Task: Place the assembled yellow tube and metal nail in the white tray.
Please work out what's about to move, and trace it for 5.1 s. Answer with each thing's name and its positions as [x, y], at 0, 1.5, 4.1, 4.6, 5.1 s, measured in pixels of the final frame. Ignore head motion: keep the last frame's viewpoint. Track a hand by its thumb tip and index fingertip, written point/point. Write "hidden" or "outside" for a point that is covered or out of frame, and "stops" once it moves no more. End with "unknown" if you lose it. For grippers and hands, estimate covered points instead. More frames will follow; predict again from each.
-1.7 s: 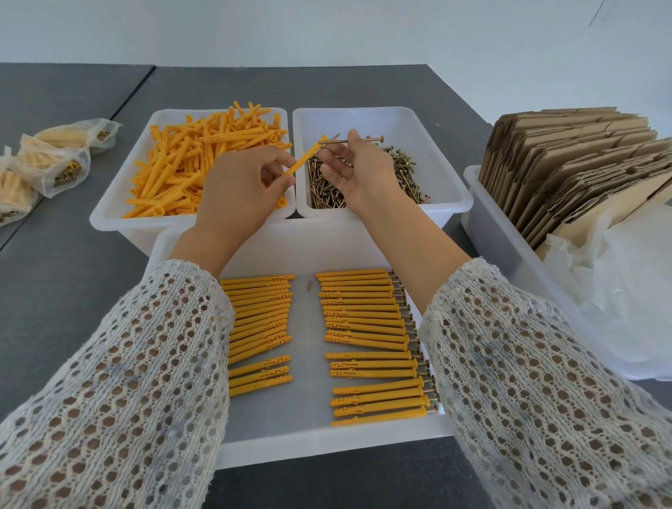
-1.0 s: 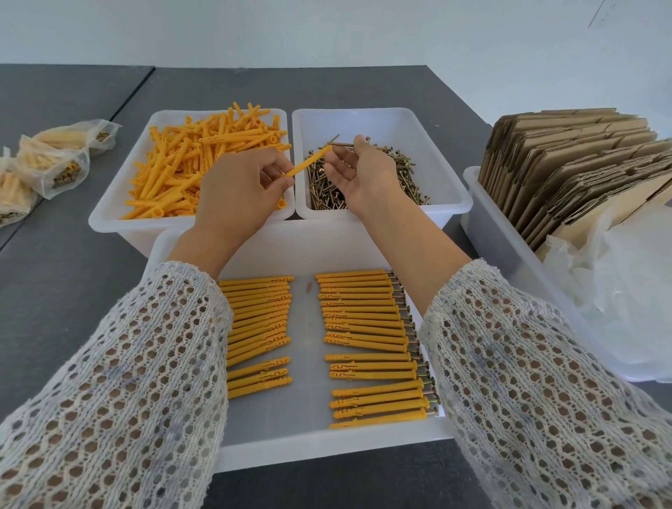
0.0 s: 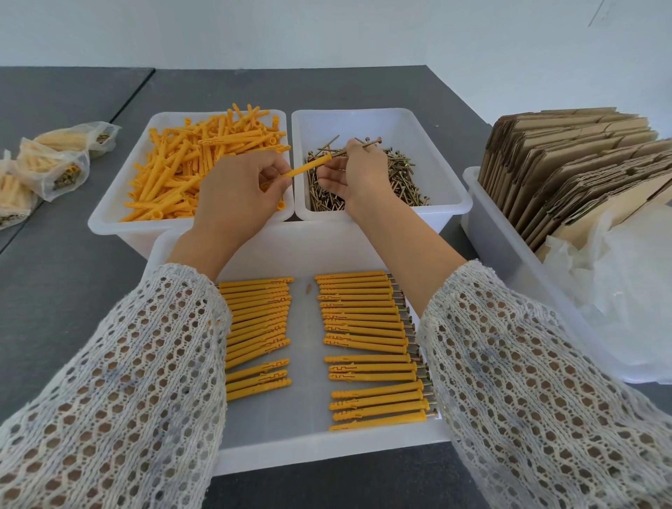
yellow plastic tube: [308, 167] [296, 152] hidden hidden [257, 362]
metal nail: [355, 147] [327, 124] hidden hidden hidden
left hand: [287, 175]/[290, 174] [263, 145]/[275, 168] [232, 147]/[258, 162] [235, 149]/[260, 164] [237, 150]/[260, 166]
right hand: [353, 147]/[344, 149] [306, 146]/[297, 160] unknown

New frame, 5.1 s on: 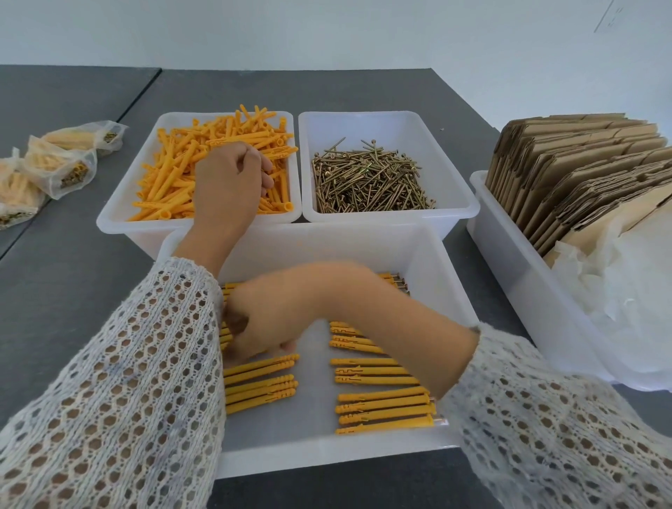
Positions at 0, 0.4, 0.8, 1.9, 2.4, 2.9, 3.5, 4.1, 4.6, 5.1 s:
metal nail: hidden hidden hidden hidden hidden [321, 155] [298, 176] [314, 161] [322, 155] [331, 156]
left hand: [246, 151]/[268, 168] [270, 180]/[269, 178] [278, 186]/[276, 198] [259, 153]/[268, 152] [262, 140]/[258, 161] [287, 155]/[287, 173] [291, 160]/[282, 183] [299, 169]/[290, 188] stops
right hand: [220, 356]/[262, 343] [301, 174]/[310, 194] [349, 198]/[356, 211] [332, 176]/[351, 202] [345, 157]/[342, 173] [352, 123]/[334, 146] [322, 141]/[313, 165] [333, 144]/[318, 160] [356, 135]/[333, 150] [369, 143]/[345, 154]

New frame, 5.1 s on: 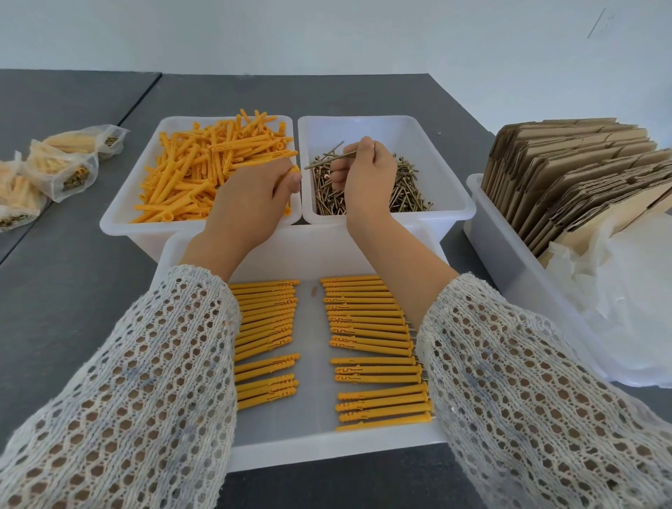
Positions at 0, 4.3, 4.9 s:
left hand: [297, 170]/[289, 192] [254, 148]/[276, 151] [251, 149]/[274, 150]

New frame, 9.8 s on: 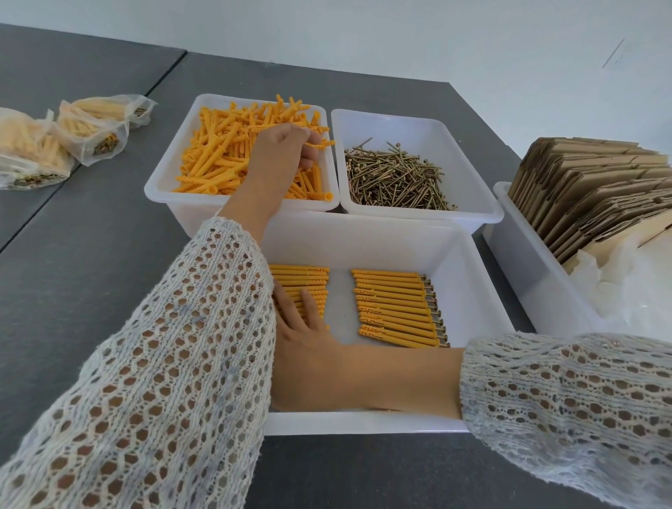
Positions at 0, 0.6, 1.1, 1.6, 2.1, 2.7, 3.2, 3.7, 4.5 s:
yellow plastic tube: hidden hidden hidden hidden hidden hidden hidden [313, 169] [331, 152]
left hand: [299, 132]/[320, 141] [301, 133]/[322, 141] [302, 133]/[321, 141] [302, 134]/[321, 142] [298, 139]/[320, 151] [305, 173]/[300, 194] [306, 182]/[318, 188] [286, 177]/[312, 156] [335, 152]/[321, 177]
right hand: [238, 365]/[237, 294] [241, 366]/[233, 296] [246, 390]/[235, 300] [245, 396]/[239, 304] [295, 210]/[329, 232] [395, 203]/[397, 208] [417, 182]/[417, 188] [433, 173]/[419, 163] [407, 146]/[413, 150]

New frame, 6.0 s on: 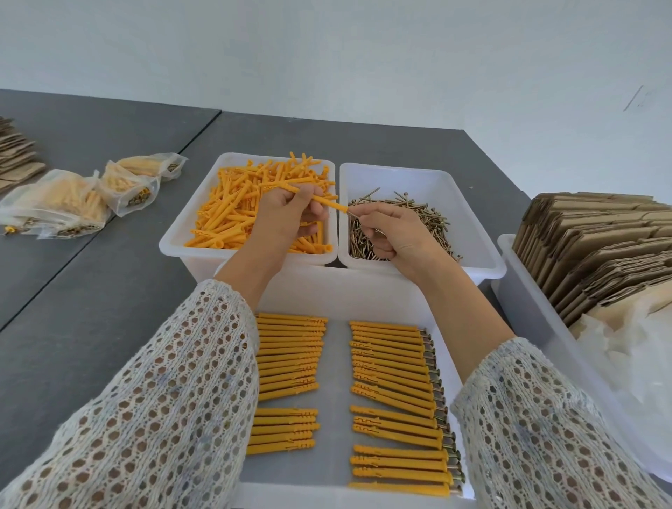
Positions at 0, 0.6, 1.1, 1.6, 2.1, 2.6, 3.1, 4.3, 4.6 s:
yellow plastic tube: [314, 197] [340, 197] [333, 206] hidden hidden hidden hidden hidden hidden
metal nail: [356, 216] [384, 201] [371, 170] hidden hidden hidden hidden hidden hidden
left hand: [309, 187]/[323, 198] [336, 190]/[345, 192] [303, 166]/[333, 198] unknown
right hand: [364, 222]/[350, 213] [371, 178]/[365, 188] [338, 185]/[331, 206] unknown

